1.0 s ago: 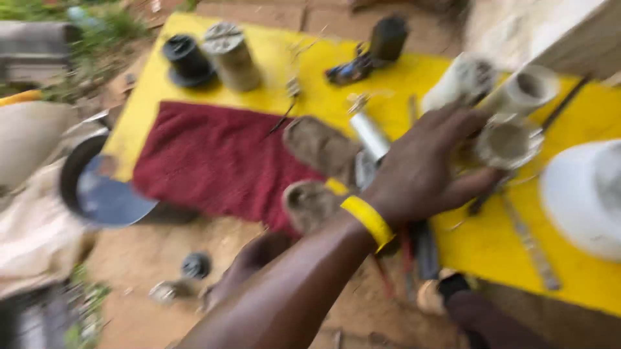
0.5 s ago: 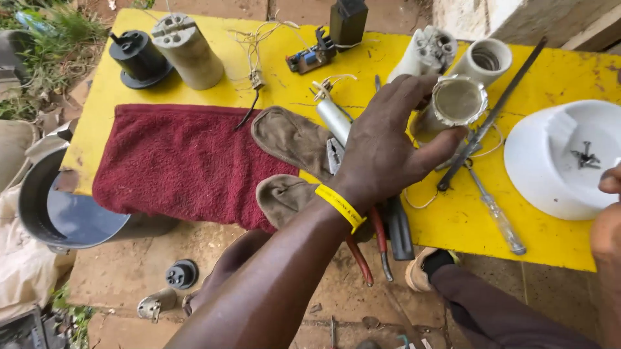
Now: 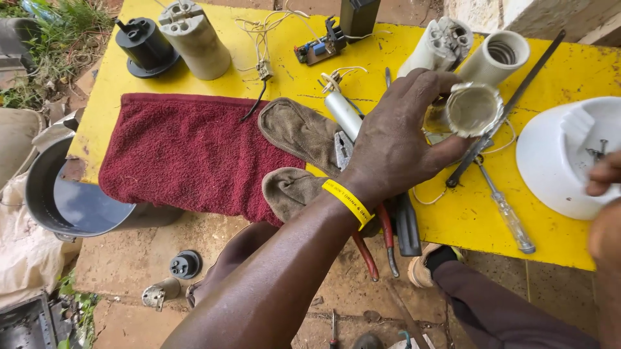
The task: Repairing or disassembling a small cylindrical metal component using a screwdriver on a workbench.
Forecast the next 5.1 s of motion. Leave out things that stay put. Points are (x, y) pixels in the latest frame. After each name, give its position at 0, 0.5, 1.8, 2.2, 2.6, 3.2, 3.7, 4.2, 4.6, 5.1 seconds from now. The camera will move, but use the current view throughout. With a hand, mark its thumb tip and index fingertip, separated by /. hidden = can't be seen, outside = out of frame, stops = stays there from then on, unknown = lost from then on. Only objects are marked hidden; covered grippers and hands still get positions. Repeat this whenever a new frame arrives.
cylindrical socket with serrated metal rim: (471, 111) (462, 126) (461, 131) (461, 135) (463, 137) (451, 115) (355, 58) (368, 64) (431, 103) (419, 101)
left hand: (470, 137)/(460, 83) (466, 139)/(453, 102) (473, 148)/(458, 108) (473, 150)/(459, 109) (474, 148)/(457, 112) (474, 131)/(447, 88) (394, 58)/(350, 45) (405, 68)/(363, 53) (463, 120)/(428, 86) (452, 121)/(425, 84)
right hand: (602, 157)/(593, 156) (465, 159)/(494, 116) (465, 160)/(493, 108) (463, 162)/(493, 114) (465, 162)/(493, 114) (513, 138)/(523, 107) (471, 140)/(476, 125) (441, 143)/(444, 129) (457, 145)/(455, 131) outside

